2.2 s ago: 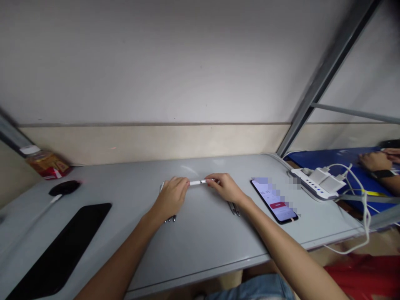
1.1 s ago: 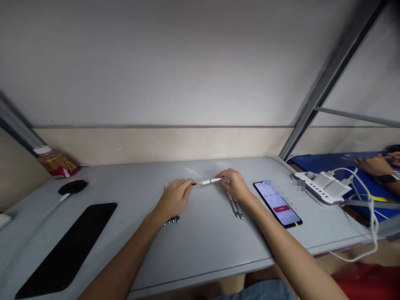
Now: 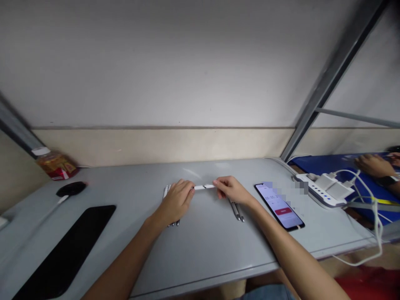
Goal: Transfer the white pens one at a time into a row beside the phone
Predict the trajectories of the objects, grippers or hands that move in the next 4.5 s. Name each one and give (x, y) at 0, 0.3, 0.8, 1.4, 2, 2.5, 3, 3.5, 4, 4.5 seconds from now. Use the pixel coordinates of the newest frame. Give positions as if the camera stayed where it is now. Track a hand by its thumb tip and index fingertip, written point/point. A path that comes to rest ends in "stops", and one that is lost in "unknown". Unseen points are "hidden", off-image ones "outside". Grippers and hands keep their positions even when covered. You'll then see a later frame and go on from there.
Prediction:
white pen with grey grip: (201, 187) (202, 188) (202, 190) (201, 189) (241, 178) (243, 180) (243, 181) (245, 188) (247, 204) (244, 203)
left hand: (194, 190)/(195, 195) (194, 190)/(195, 195) (195, 191)/(196, 195) (185, 190)/(188, 197) (181, 184)/(180, 180) (183, 193)/(187, 186) (184, 193)/(188, 187) (184, 193)/(186, 185) (184, 192)/(187, 186) (185, 193)/(183, 191)
right hand: (213, 186)/(213, 190) (213, 188)/(214, 191) (213, 186)/(215, 194) (210, 189)/(208, 198) (232, 166)/(230, 161) (232, 165)/(231, 159) (233, 164)/(232, 160) (231, 172)/(231, 174) (237, 186)/(234, 188) (235, 187)/(234, 188)

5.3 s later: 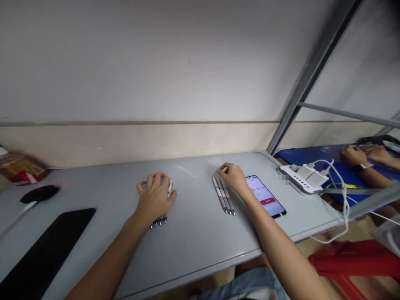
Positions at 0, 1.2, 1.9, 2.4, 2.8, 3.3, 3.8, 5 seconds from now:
white pen with grey grip: (169, 198) (191, 184) (189, 182) (189, 184) (190, 184) (196, 179) (189, 184) (189, 184)
left hand: (174, 191)/(171, 189) (181, 188)/(184, 191) (179, 186)/(180, 192) (182, 186)/(182, 191) (183, 188)/(185, 188) (179, 186)/(188, 182) (182, 187)/(185, 187) (183, 187)/(185, 190)
right hand: (220, 171)/(220, 172) (202, 179)/(205, 193) (200, 183)/(199, 179) (201, 184)/(200, 183) (202, 184)/(199, 184) (212, 176)/(206, 175) (201, 183)/(195, 181) (201, 183)/(201, 185)

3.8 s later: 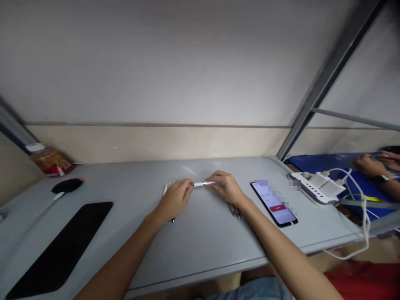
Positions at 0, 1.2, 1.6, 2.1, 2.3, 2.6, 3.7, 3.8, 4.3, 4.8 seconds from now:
white pen with grey grip: (199, 184) (200, 185) (200, 185) (200, 185) (199, 185) (199, 188) (231, 177) (231, 179) (222, 185) (222, 195)
white pen with grey grip: (173, 221) (173, 221) (173, 221) (173, 221) (173, 221) (173, 221) (173, 221) (178, 203) (179, 202) (181, 202)
left hand: (192, 187)/(195, 187) (193, 187)/(195, 190) (192, 186)/(195, 190) (192, 187)/(193, 191) (192, 187)/(192, 191) (185, 189)/(189, 195) (180, 188)/(181, 185) (180, 189)/(181, 186) (183, 190)/(184, 186) (186, 189)/(186, 188)
right hand: (211, 184)/(205, 182) (211, 184)/(211, 186) (210, 187)/(210, 186) (211, 182)/(215, 194) (209, 188)/(208, 183) (208, 189)/(209, 196) (228, 163)/(226, 160) (228, 163)/(226, 160) (218, 170)/(215, 171) (217, 181)/(216, 179)

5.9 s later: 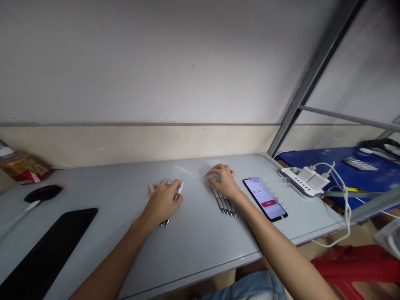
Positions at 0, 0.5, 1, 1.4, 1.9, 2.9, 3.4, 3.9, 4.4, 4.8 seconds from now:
white pen with grey grip: (176, 197) (188, 187) (189, 186) (188, 184) (189, 186) (194, 181) (189, 186) stops
left hand: (179, 195)/(181, 192) (187, 189)/(189, 189) (176, 189)/(180, 194) (177, 189)/(181, 194) (183, 188)/(183, 193) (180, 187)/(188, 184) (183, 189)/(185, 190) (183, 189)/(184, 191) stops
right hand: (209, 180)/(207, 176) (197, 186)/(197, 186) (201, 180)/(205, 194) (200, 184)/(198, 180) (201, 186)/(200, 184) (210, 179)/(205, 179) (203, 184)/(197, 183) (201, 185)/(199, 184) (201, 186)/(202, 189) (199, 190)/(198, 187)

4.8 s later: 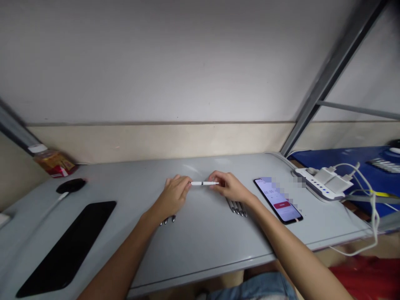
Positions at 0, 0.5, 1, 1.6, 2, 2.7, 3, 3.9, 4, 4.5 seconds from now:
white pen with grey grip: (199, 183) (198, 184) (245, 172) (240, 174) (239, 176) (241, 175) (233, 178) (223, 192) (223, 193) (228, 203)
white pen with grey grip: (174, 217) (174, 217) (174, 217) (174, 217) (177, 202) (178, 200) (178, 201) (177, 199) stops
left hand: (192, 185)/(193, 190) (185, 186)/(188, 192) (186, 181)/(188, 181) (178, 186)/(179, 182) (181, 185)/(182, 183) (183, 189)/(185, 187) stops
right hand: (210, 187)/(209, 184) (208, 187)/(208, 191) (227, 163)/(223, 160) (228, 162)/(225, 154) (229, 162)/(225, 154) (228, 162)/(226, 157) (224, 165)/(221, 163) (219, 181)/(217, 178) stops

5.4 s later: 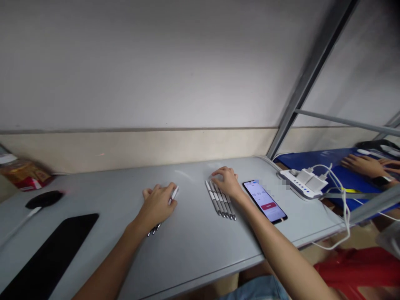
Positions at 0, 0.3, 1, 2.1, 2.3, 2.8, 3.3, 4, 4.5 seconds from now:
white pen with grey grip: (170, 200) (186, 195) (190, 189) (191, 189) (191, 190) (194, 185) (191, 188) stops
left hand: (172, 199)/(177, 193) (188, 194)/(191, 194) (181, 191)/(182, 197) (185, 193)/(186, 193) (185, 193)/(186, 195) (181, 191)/(188, 187) (183, 192)/(186, 192) stops
right hand: (213, 179)/(211, 177) (195, 196)/(189, 187) (201, 184)/(205, 196) (202, 189)/(199, 186) (200, 189)/(197, 187) (208, 184)/(203, 183) (204, 187)/(198, 186) (201, 190)/(199, 189) (202, 185)/(202, 191)

